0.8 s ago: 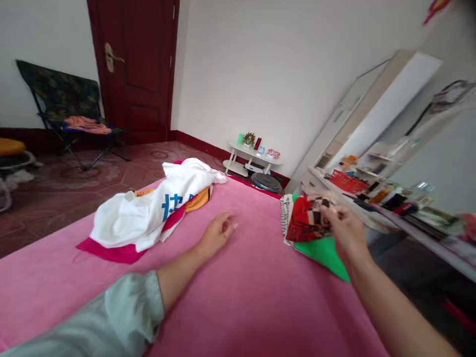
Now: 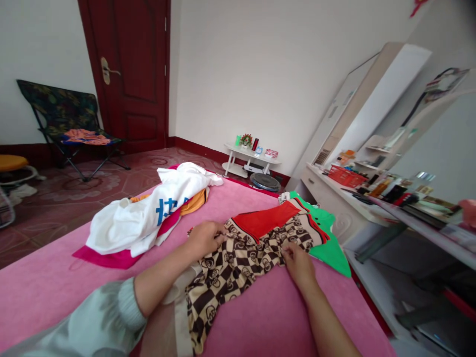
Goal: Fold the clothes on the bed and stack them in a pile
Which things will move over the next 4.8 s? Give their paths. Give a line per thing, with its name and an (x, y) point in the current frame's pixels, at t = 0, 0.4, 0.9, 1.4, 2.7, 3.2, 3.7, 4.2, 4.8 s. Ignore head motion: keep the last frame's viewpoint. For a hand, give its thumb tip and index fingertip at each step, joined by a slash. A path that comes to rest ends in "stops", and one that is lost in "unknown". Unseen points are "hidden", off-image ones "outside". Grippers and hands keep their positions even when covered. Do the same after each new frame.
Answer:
red and brown checkered garment: (249, 253) (246, 258) (249, 267) (245, 263) (155, 191) (154, 202) stops
green shirt: (327, 238) (327, 238) (327, 238) (327, 238) (327, 238) (312, 229) (291, 235) (240, 249) (237, 252)
left hand: (226, 236)/(226, 234) (216, 204)/(215, 206) (211, 207)/(214, 205) (218, 330)/(234, 263) (136, 213)/(139, 203) unknown
right hand: (284, 251)/(283, 248) (336, 250)/(338, 250) (337, 242)/(344, 240) (281, 254)/(280, 234) (215, 242)/(217, 221) (323, 239)/(329, 234) unknown

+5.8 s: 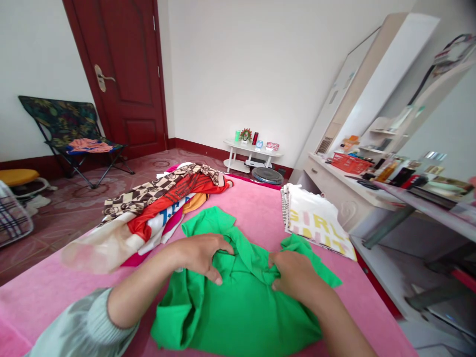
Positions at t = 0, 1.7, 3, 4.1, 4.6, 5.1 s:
green shirt: (242, 293) (271, 286) (217, 253) (252, 255) (176, 150) (180, 184)
left hand: (219, 282)/(235, 253) (251, 269)/(252, 246) (160, 170)/(158, 173) unknown
right hand: (279, 282)/(270, 269) (306, 247)/(313, 250) (270, 258)/(268, 251) (299, 229)/(302, 232) (241, 153)/(253, 146) (314, 216)/(323, 217)

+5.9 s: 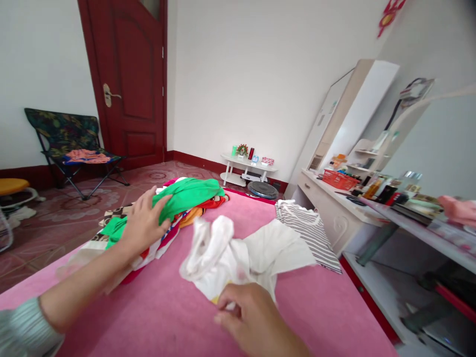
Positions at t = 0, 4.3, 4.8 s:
white shirt with pastel letters: (242, 260) (265, 277) (165, 160)
left hand: (172, 216)/(174, 198) (198, 341)/(229, 270) (138, 194)/(148, 173)
right hand: (228, 299)/(227, 302) (312, 241)/(314, 226) (227, 170)/(236, 152)

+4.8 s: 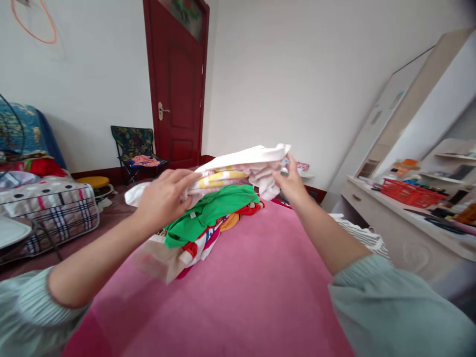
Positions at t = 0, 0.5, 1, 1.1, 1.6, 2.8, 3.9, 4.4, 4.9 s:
white shirt with pastel letters: (223, 172) (211, 206) (212, 213) stops
brown striped shirt: (364, 238) (357, 255) (370, 262) (374, 265) (361, 254) (302, 282) (264, 280) (290, 267) (255, 282)
left hand: (193, 200)/(201, 181) (205, 232)/(208, 213) (215, 229)/(219, 215) (233, 237)/(238, 222) (273, 282)/(272, 261) (250, 232)/(246, 234) unknown
right hand: (272, 179)/(281, 161) (355, 259)/(361, 256) unknown

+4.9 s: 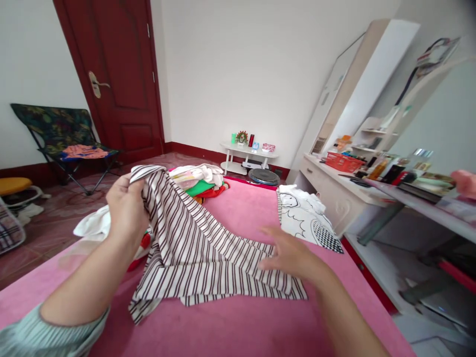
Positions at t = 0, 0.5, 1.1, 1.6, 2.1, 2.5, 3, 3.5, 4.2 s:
brown striped shirt: (205, 253) (200, 253) (233, 221) (238, 254) (228, 243) (152, 164) (159, 195) (142, 204) (142, 204)
white shirt with black drawings and dots: (306, 218) (306, 218) (306, 218) (306, 218) (306, 218) (300, 216) (297, 215) (294, 210) (219, 259)
left hand: (149, 181)/(146, 173) (144, 177)/(141, 171) (150, 179)/(146, 169) (189, 287)/(213, 235) (152, 291)/(178, 248) (124, 172)/(127, 158) (170, 205)/(166, 184) (171, 206)/(165, 183) (198, 262)/(205, 240)
right hand: (263, 257)/(261, 236) (261, 239)/(267, 243) (341, 204)/(343, 203) (278, 260)/(274, 238) (293, 222)/(290, 200) (230, 146)/(235, 134) (309, 216)/(318, 213) (308, 194)/(304, 199) (249, 247)/(247, 240)

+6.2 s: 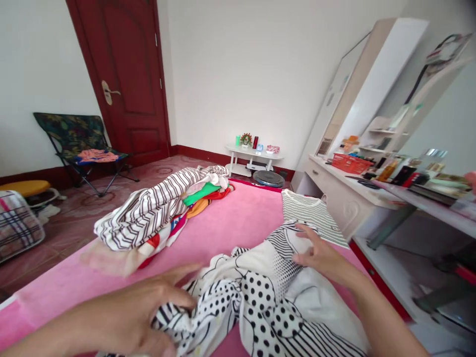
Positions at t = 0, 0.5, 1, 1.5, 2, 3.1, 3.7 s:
white shirt with black drawings and dots: (257, 297) (249, 285) (109, 134) (144, 185) (151, 199) (151, 199) hidden
green striped shirt: (311, 216) (311, 216) (311, 216) (303, 214) (283, 207) (256, 238) (255, 195)
right hand: (298, 253)/(298, 226) (310, 280)/(300, 270) (238, 141)/(246, 127) (308, 217)/(311, 220) (285, 213)/(290, 217) (313, 223)/(316, 229) unknown

